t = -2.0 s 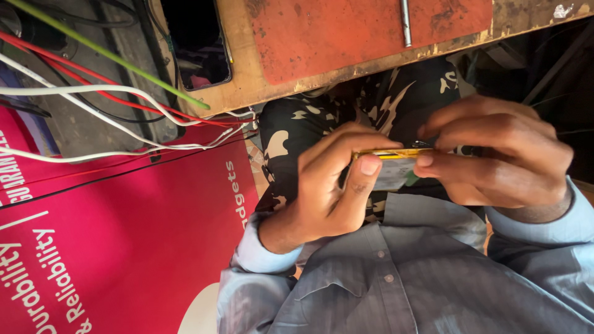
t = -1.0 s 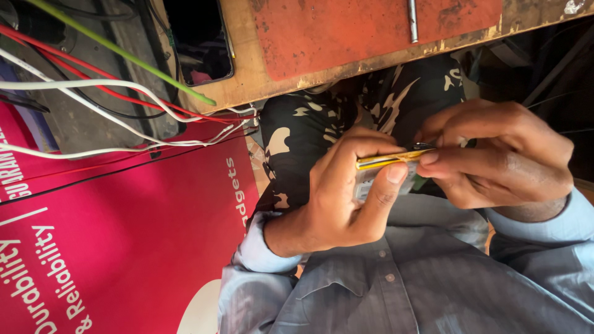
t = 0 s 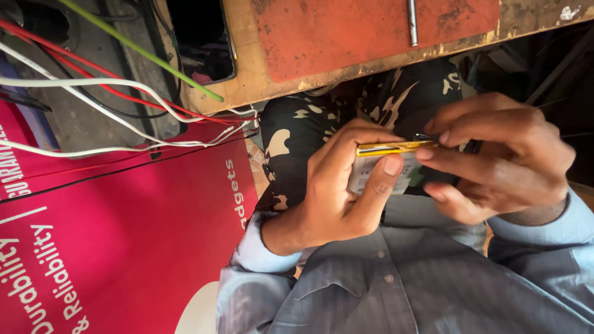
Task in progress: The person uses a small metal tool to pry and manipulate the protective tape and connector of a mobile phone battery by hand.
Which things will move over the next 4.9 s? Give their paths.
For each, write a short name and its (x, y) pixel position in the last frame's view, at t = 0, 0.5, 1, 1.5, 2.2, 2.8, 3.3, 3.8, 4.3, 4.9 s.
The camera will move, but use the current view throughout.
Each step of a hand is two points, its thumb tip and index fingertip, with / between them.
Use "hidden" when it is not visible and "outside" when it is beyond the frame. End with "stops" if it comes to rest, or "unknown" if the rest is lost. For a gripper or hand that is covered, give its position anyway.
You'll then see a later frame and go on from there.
white phone battery with yellow tape: (392, 165) (393, 157) (392, 159) (398, 155) (396, 158) (395, 163) (395, 180) (407, 167) (407, 120) (388, 104)
left hand: (398, 160)/(392, 146) (405, 163)/(407, 138) (399, 151)/(394, 147) (390, 153)/(386, 144) (397, 148)/(395, 139) (382, 147)/(389, 137) (378, 154)/(396, 149) (387, 150)/(403, 142) (404, 142)/(391, 124) (382, 142)/(371, 141)
right hand: (423, 180)/(431, 150) (408, 142)/(433, 137) (403, 130)/(418, 134) (405, 154)/(426, 139) (396, 133)/(419, 132) (411, 149)/(412, 142) (406, 169)/(417, 164) (414, 191)/(439, 155) (404, 130)/(444, 131) (393, 126)/(409, 145)

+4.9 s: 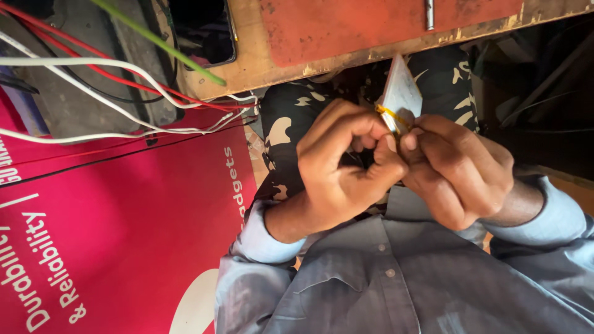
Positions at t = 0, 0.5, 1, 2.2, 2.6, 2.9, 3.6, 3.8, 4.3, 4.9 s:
white phone battery with yellow tape: (400, 97) (394, 99) (407, 150) (394, 125) (362, 100) (357, 64) outside outside outside outside
silver metal precision knife: (446, 3) (446, 3) (446, 3) (446, 3) (446, 3) outside outside outside outside outside
left hand: (391, 137)/(381, 136) (385, 123)/(391, 129) (408, 138)/(396, 117) (391, 113)/(386, 96) (365, 67)/(359, 64) (359, 20)/(349, 24) outside outside outside outside
right hand: (405, 120)/(420, 140) (394, 121)/(420, 123) (429, 145)/(445, 111) (413, 105)/(421, 86) unknown

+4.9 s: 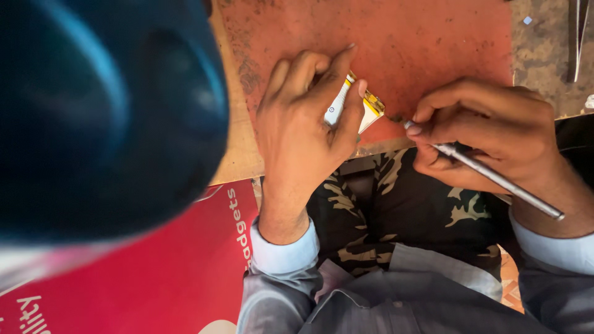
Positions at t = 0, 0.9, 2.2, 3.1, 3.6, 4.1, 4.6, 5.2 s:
white phone battery with yellow tape: (354, 105) (352, 106) (349, 109) (353, 111) (355, 112) (355, 123) (362, 124) (358, 133)
silver metal precision knife: (481, 169) (485, 167) (488, 151) (472, 182) (481, 171) (494, 154) (503, 152) (501, 155)
left hand: (359, 83)/(353, 48) (371, 83)/(348, 55) (369, 87)/(346, 57) (371, 88)/(350, 58) (371, 90)/(348, 65) (380, 110)/(359, 72) (389, 111)/(373, 71) (371, 110)/(370, 81)
right hand: (408, 145)/(423, 132) (396, 127)/(413, 112) (401, 135)/(410, 113) (387, 135)/(406, 119) (405, 130)/(430, 115) (409, 145)/(416, 127) (424, 146)/(431, 132) (413, 145)/(421, 131)

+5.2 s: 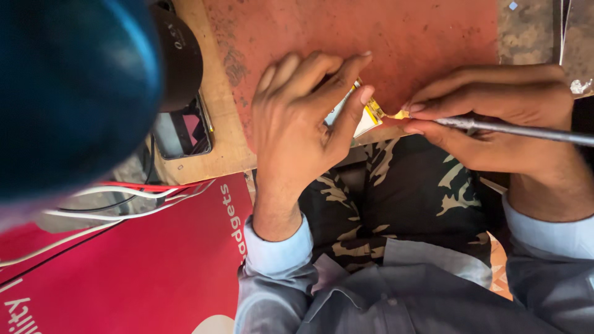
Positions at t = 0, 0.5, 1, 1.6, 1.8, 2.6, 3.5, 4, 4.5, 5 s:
white phone battery with yellow tape: (355, 111) (357, 116) (355, 120) (357, 119) (356, 119) (356, 122) (356, 122) (359, 123) (363, 125) (358, 126)
left hand: (368, 86)/(365, 55) (373, 93)/(370, 65) (370, 96)/(370, 67) (374, 97)/(371, 67) (373, 97)/(370, 68) (373, 98)/(370, 71) (374, 98)/(372, 74) (375, 97)/(376, 74) (376, 99)/(382, 74) (373, 98)/(376, 72)
right hand: (412, 123)/(420, 107) (414, 133)/(423, 116) (417, 125)/(425, 109) (416, 135)/(421, 123) (415, 134)/(422, 122) (412, 134)/(418, 120) (414, 139)/(421, 123) (412, 137)/(420, 121) (425, 119)/(426, 114) (413, 137)/(420, 125)

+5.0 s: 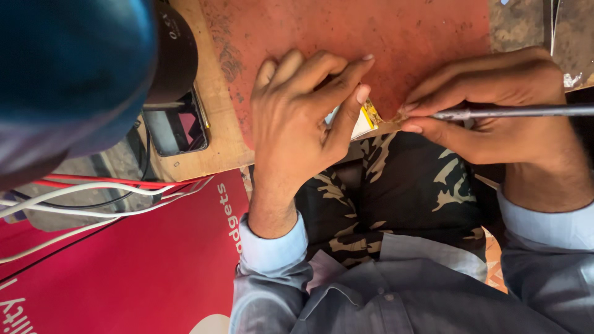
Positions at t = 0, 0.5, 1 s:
right hand: (408, 124)/(414, 112) (409, 124)/(416, 110) (402, 117)/(407, 102)

